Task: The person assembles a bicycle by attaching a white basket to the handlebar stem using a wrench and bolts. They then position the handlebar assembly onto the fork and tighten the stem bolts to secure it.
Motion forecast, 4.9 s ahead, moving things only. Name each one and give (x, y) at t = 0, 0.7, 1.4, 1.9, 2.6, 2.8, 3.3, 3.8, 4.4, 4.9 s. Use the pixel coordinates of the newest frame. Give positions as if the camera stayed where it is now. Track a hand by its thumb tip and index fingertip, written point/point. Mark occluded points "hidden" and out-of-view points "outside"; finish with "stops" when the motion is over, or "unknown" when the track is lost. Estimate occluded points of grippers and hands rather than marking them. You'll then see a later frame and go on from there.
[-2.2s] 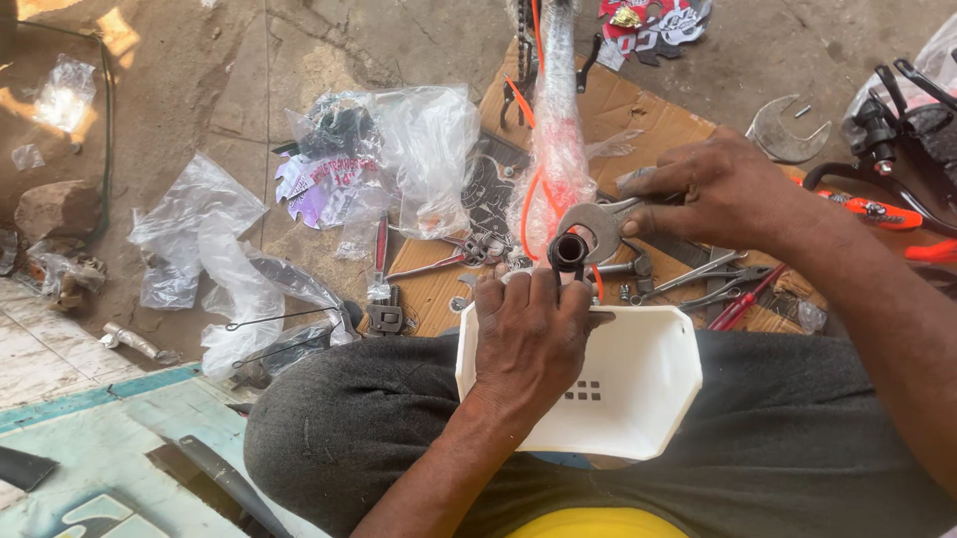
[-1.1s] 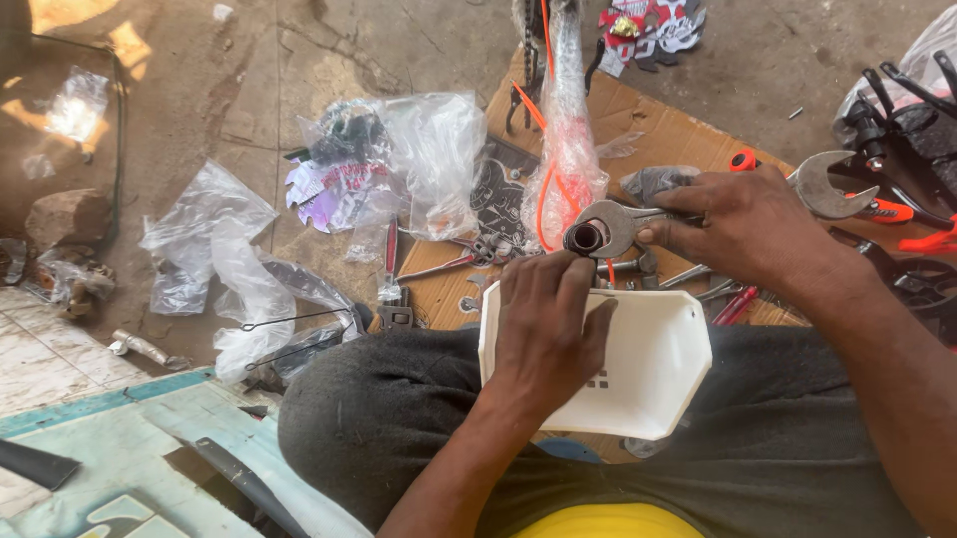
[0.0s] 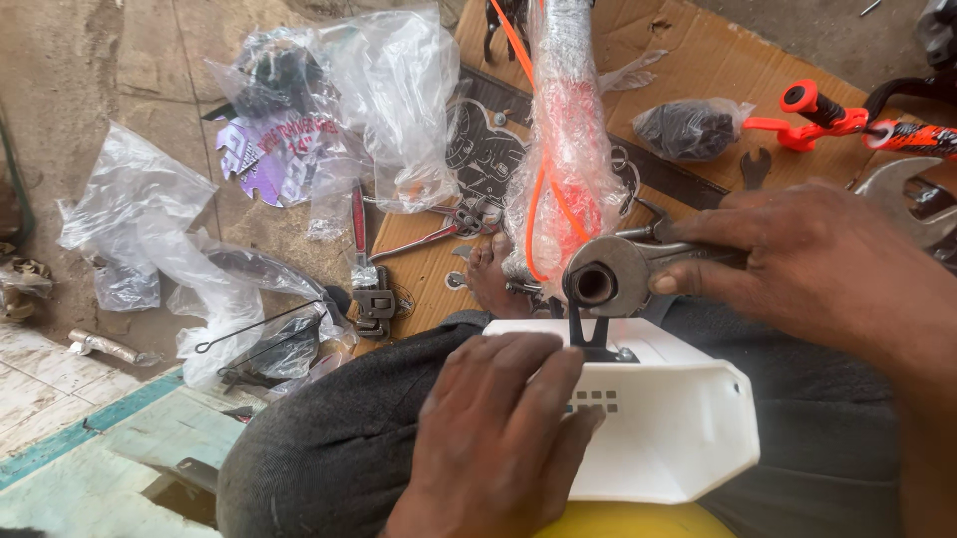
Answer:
large double open-end wrench: (763, 242) (745, 252) (746, 290) (781, 271) (775, 340) (775, 334) (679, 201) (575, 242) (481, 279) (481, 279)
white plastic basket: (613, 411) (594, 403) (580, 400) (588, 399) (591, 403) (586, 396) (596, 409) (664, 460) stops
plastic-wrapped orange bicycle frame: (565, 120) (565, 120) (565, 120) (565, 120) (565, 120) (565, 120) (565, 120) (560, 64) (591, 40) (568, 46)
left hand: (584, 424)/(561, 361) (620, 311)/(576, 295) (612, 316)/(576, 301) (623, 305)/(583, 287) (625, 324)/(588, 314) (620, 305)/(586, 293) (626, 266)/(592, 238) (528, 191)/(525, 195) (541, 198)/(539, 228) (555, 186)/(554, 206)
right hand: (669, 289)/(684, 243) (642, 219)/(657, 172) (642, 236)/(662, 197) (691, 214)/(708, 173) (690, 266)/(724, 230) (678, 245)/(700, 209) (646, 150)/(632, 170) (589, 233)/(587, 240) (589, 229)/(587, 226) (601, 219)/(598, 208)

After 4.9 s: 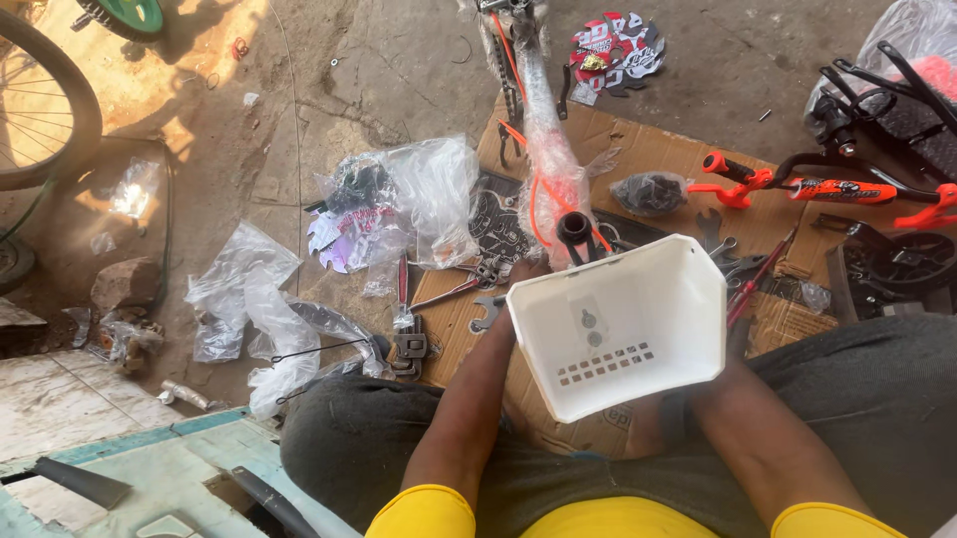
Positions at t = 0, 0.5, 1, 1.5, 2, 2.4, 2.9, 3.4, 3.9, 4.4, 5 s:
black and orange handlebar assembly: (843, 190) (843, 190) (844, 190) (836, 202) (835, 177) (721, 105) (692, 80) (675, 73) outside (580, 84) (584, 121)
plastic-wrapped orange bicycle frame: (547, 142) (548, 148) (528, 169) stops
left hand: (558, 252)/(559, 270) (532, 253)/(533, 266) (530, 209)/(517, 212) (556, 193)/(543, 202) (584, 170)/(568, 179) (519, 96)/(513, 115) (531, 136)/(501, 94) (573, 137)/(559, 123) (585, 139)/(578, 144) (584, 175)/(588, 152) (578, 179)/(578, 147)
right hand: (601, 281)/(598, 276) (605, 258)/(605, 245) (694, 176)/(727, 141) (692, 200)/(710, 185) (786, 207)/(800, 200) (812, 202)/(825, 199) (856, 214)/(881, 229) (783, 324)/(798, 297) (608, 151)/(629, 92) (568, 208)/(569, 125) (559, 192)/(567, 144)

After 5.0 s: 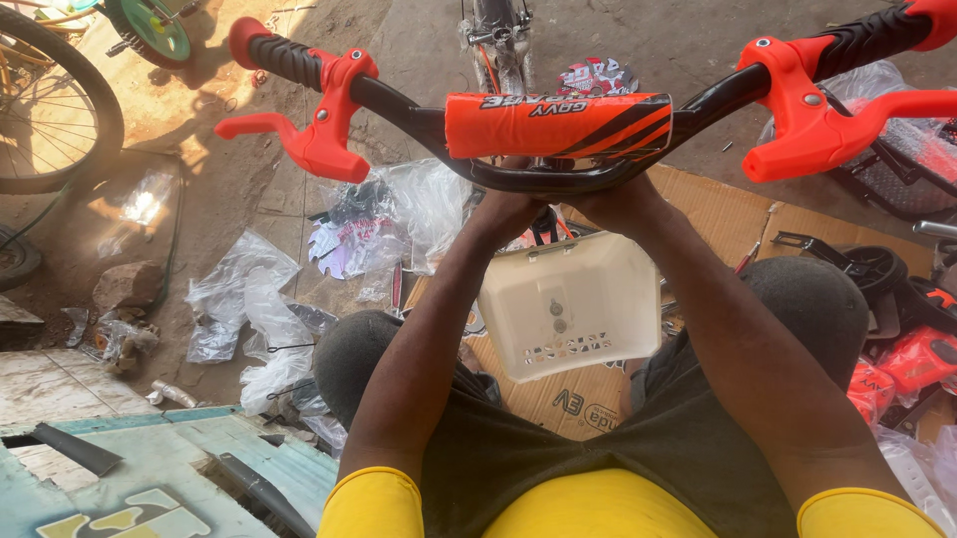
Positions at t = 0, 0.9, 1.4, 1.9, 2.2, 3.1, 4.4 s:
black and orange handlebar assembly: (559, 126) (530, 143) (548, 147) (560, 184) (566, 185) (551, 170) (560, 178)
left hand: (558, 188)/(558, 160) (536, 211)/(541, 180) (470, 179)/(475, 160) (488, 207)/(487, 197) (493, 210)/(492, 200) (482, 202)/(479, 195) (482, 209)/(484, 207)
right hand: (540, 194)/(547, 152) (539, 196)/(539, 158) (588, 165)/(576, 147) (568, 170)/(544, 161) (555, 167)/(538, 150) (558, 159)/(547, 148) (657, 150)/(639, 155)

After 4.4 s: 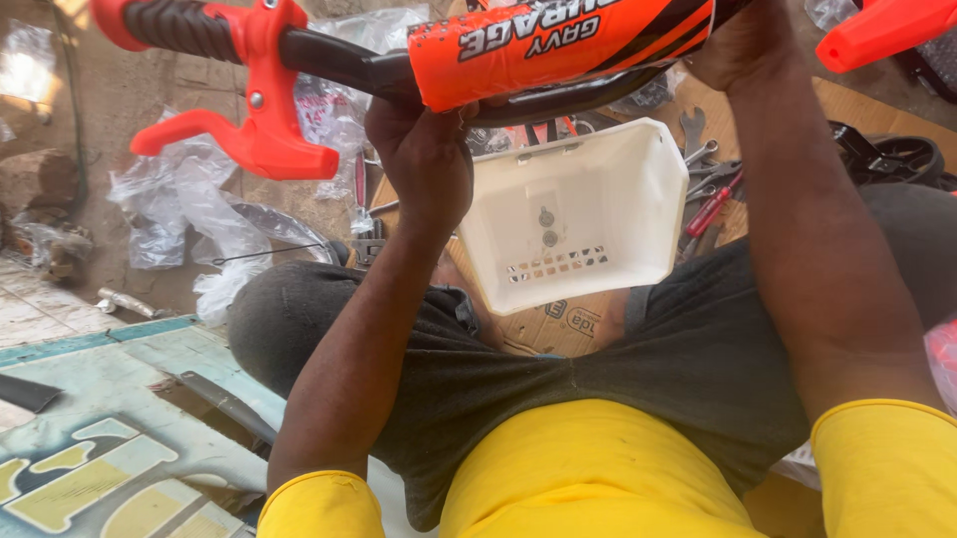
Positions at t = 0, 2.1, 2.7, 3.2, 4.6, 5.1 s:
black and orange handlebar assembly: (561, 42) (602, 87) (624, 134) (618, 124) (647, 125) (636, 133)
metal socket wrench: hidden hidden outside outside (607, 67) outside
left hand: (456, 89)/(457, 86) (489, 120)/(486, 113) (491, 175)/(490, 157) (445, 185)/(445, 160) (521, 169)/(519, 146) (519, 162)/(518, 147)
right hand: (693, 0)/(667, 7) outside (591, 19)/(596, 37) (563, 44)/(577, 57) (595, 85)/(649, 74) (586, 88)/(617, 60)

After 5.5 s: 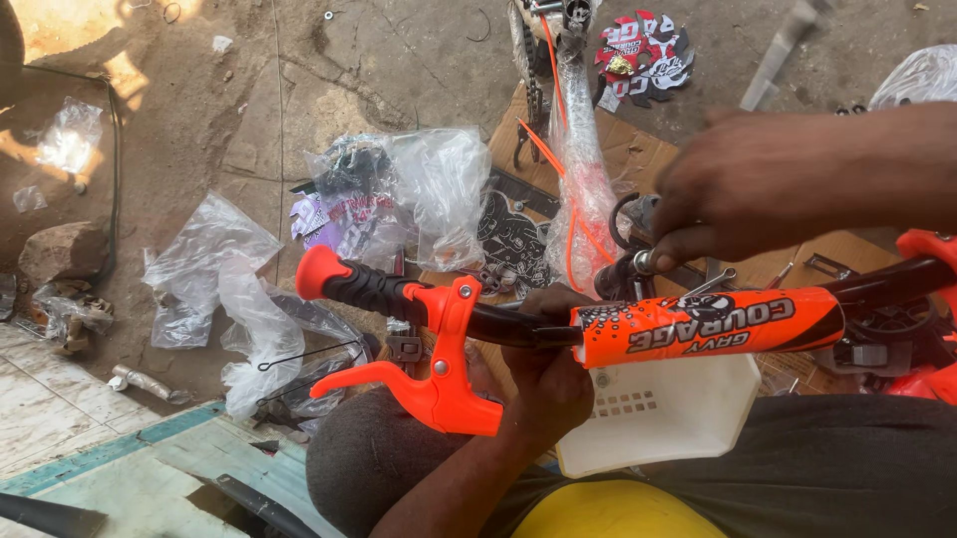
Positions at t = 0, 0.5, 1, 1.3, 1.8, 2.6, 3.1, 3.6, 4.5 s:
metal socket wrench: (748, 108) (658, 256) (658, 257) (682, 94) (780, 123) (619, 87) (715, 104) (664, 257) (630, 85)
right hand: (661, 266)/(681, 256) (655, 266)/(688, 273) (646, 267)/(700, 279) (664, 264)/(684, 243) (670, 263)/(686, 258) (663, 263)/(678, 242) (668, 268)/(701, 252) (660, 270)/(695, 278) (664, 260)/(683, 244)

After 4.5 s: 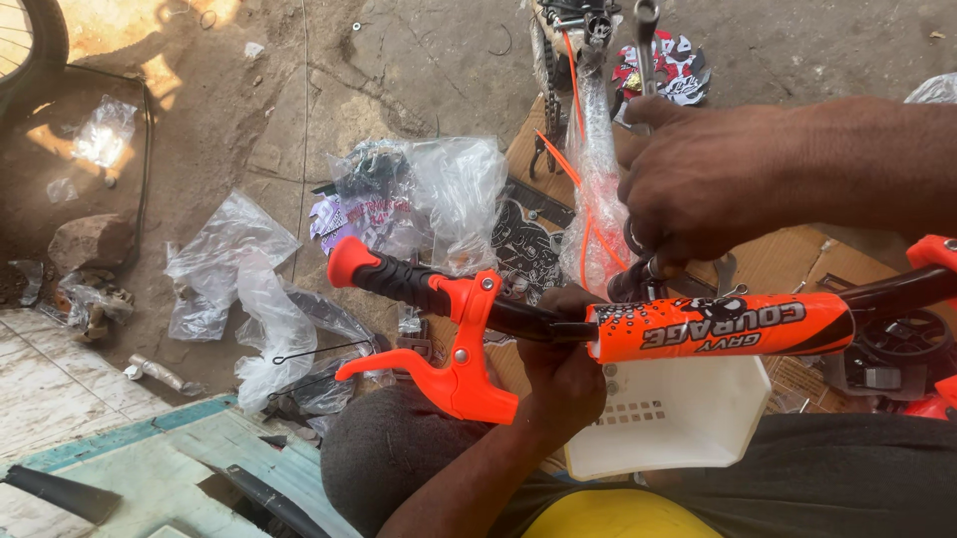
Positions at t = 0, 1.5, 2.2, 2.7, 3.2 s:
metal socket wrench: (649, 99) (648, 101) (709, 109) (676, 249) (642, 96)
right hand: (677, 269)/(697, 254) (670, 268)/(694, 239) (683, 286)/(717, 254) (668, 263)/(715, 262) (680, 248)/(690, 241)

